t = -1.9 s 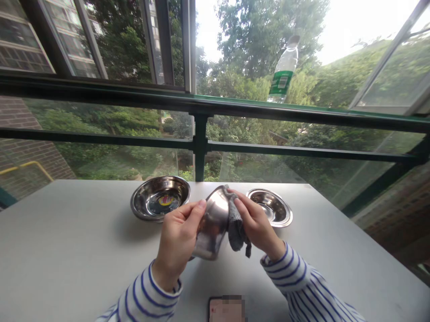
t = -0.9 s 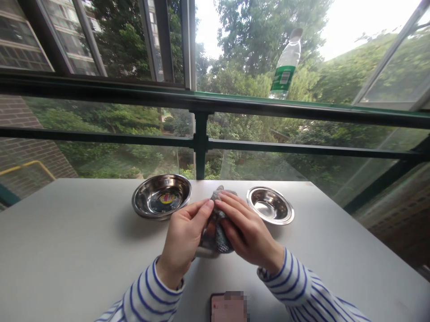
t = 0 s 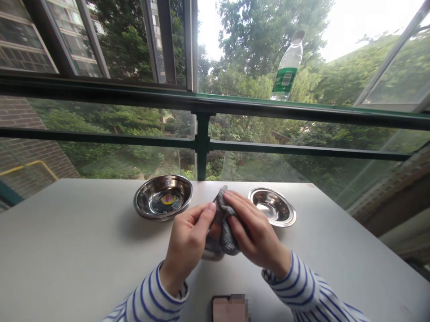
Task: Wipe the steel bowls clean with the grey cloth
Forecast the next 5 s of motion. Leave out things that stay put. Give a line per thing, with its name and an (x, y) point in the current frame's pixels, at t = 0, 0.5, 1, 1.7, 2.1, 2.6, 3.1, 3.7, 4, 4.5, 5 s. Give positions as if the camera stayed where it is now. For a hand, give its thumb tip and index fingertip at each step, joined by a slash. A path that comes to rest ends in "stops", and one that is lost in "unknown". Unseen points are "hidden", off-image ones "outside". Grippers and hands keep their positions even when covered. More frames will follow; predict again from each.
steel bowl: (214, 230) (211, 230) (210, 229) (212, 221) (215, 222) (215, 225) (217, 220) (213, 222) (199, 218) (197, 240) (198, 245)
grey cloth: (228, 225) (223, 227) (221, 226) (217, 228) (234, 225) (230, 223) (242, 221) (241, 221) (235, 223) (228, 234) (218, 233)
left hand: (217, 207)/(221, 220) (215, 206)/(219, 212) (214, 206)/(218, 209) (213, 203)/(218, 208) (209, 201)/(205, 225) (217, 207)/(222, 211) (207, 202)/(208, 219) (202, 198)/(204, 211) (171, 197)/(179, 193) (180, 219)/(189, 210) (179, 222)/(189, 214)
right hand: (232, 220)/(223, 196) (229, 227)/(218, 202) (226, 228)/(218, 200) (223, 231)/(214, 206) (236, 209)/(228, 190) (233, 211)/(225, 192) (241, 202)/(233, 186) (241, 202)/(231, 186) (237, 204)/(229, 184) (228, 216)/(217, 199) (221, 230)/(205, 216)

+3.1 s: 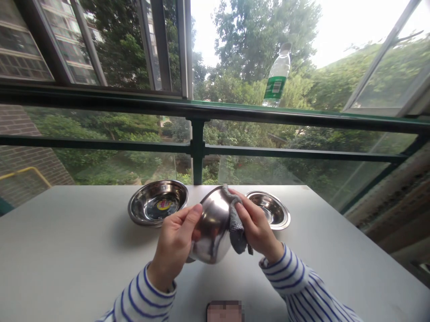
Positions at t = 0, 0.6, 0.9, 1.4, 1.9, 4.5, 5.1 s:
steel bowl: (212, 225) (208, 228) (193, 223) (192, 246) (193, 251) (193, 245) (192, 252)
grey cloth: (236, 225) (236, 226) (229, 228) (223, 239) (213, 238) (199, 244) (199, 233)
left hand: (201, 207)/(203, 224) (196, 203)/(198, 216) (166, 203)/(174, 199) (174, 225)/(184, 215) (174, 228)/(184, 220) (168, 231)/(175, 230) (177, 233)/(185, 237)
right hand: (236, 206)/(227, 191) (236, 206)/(226, 190) (231, 208)/(224, 189) (223, 220)/(212, 203) (216, 236)/(199, 222) (195, 279)/(177, 262) (200, 269)/(183, 254)

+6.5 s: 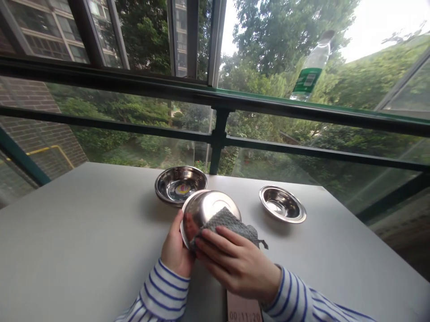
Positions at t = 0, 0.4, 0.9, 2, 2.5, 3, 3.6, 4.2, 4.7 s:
steel bowl: (209, 224) (211, 221) (212, 226) (212, 230) (211, 231) (215, 229) (214, 233) stops
grey cloth: (228, 228) (236, 229) (236, 226) (232, 226) (230, 221) (231, 225) (223, 226) (222, 221) (221, 219)
left hand: (186, 211)/(195, 205) (187, 212)/(197, 204) (191, 214)/(199, 209) (192, 215)/(202, 211) (194, 213)/(201, 211) (194, 214)/(199, 215) (197, 215)/(203, 217) (197, 214)/(203, 222) (196, 214)/(205, 218)
right hand: (214, 267)/(200, 256) (223, 267)/(209, 259) (228, 252)/(215, 235) (221, 255)/(207, 237) (220, 247)/(205, 229) (214, 262)/(197, 244) (217, 232)/(203, 219) (212, 244)/(197, 229) (214, 236)/(199, 221)

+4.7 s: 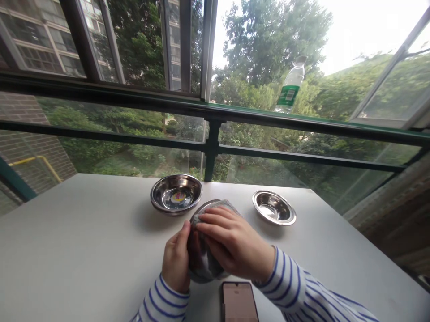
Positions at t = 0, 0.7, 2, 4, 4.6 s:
steel bowl: (210, 241) (210, 240) (207, 239) hidden (205, 232)
grey cloth: (216, 225) (236, 239) (239, 251) (226, 236) (224, 235)
left hand: (192, 222)/(201, 226) (187, 219)/(194, 219) (183, 219)/(195, 214) unknown
right hand: (210, 243)/(195, 229) (232, 216)/(222, 204) (240, 240)/(232, 216) (198, 273)/(184, 254) (209, 273)/(195, 259)

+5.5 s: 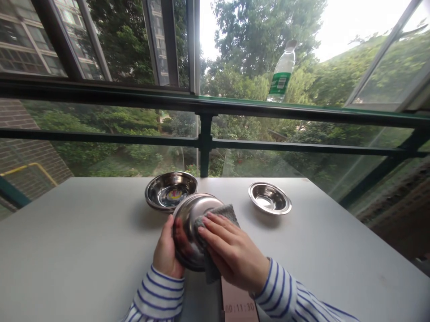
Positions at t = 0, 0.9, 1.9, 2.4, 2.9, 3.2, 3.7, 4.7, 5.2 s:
steel bowl: (200, 231) (206, 232) (208, 230) (207, 233) (209, 229) (211, 224) (211, 229) (206, 239) (206, 237)
grey cloth: (220, 227) (221, 220) (221, 232) (227, 232) (224, 232) (224, 228) (222, 230) (224, 235) (221, 238)
left hand: (178, 216)/(190, 209) (185, 218)/(195, 215) (184, 218)/(192, 214) (186, 219)/(199, 213) (186, 219)/(193, 220) (187, 219)/(196, 215) (190, 220)/(197, 217) (187, 218)/(193, 216) unknown
right hand: (213, 251)/(200, 232) (199, 257)/(183, 238) (203, 271)/(187, 256) (217, 265)/(203, 248) (202, 276)/(187, 261) (200, 265)/(186, 251) (205, 268)/(190, 254) (220, 212)/(212, 199) (209, 232)/(196, 217)

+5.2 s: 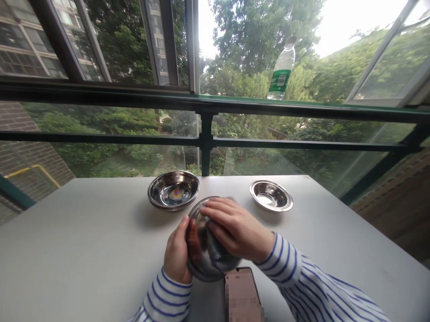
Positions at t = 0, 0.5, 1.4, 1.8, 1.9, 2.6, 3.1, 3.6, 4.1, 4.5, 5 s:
steel bowl: (208, 235) (208, 234) (205, 233) (208, 231) (208, 234) (206, 226) (213, 236) (214, 239) (210, 239) (203, 229) (205, 227)
grey cloth: (223, 234) (230, 228) (226, 231) (223, 229) (224, 226) (226, 231) (240, 245) (239, 238) (224, 232) (234, 241) (222, 229)
right hand: (211, 229)/(198, 215) (224, 204)/(214, 194) (222, 254)/(206, 233) (212, 257)/(197, 234) (213, 236)/(202, 215) (215, 269)/(196, 262) (244, 233)/(237, 206) (238, 224)/(227, 203) (221, 220)/(208, 202) (236, 239)/(235, 209) (210, 270)/(190, 258)

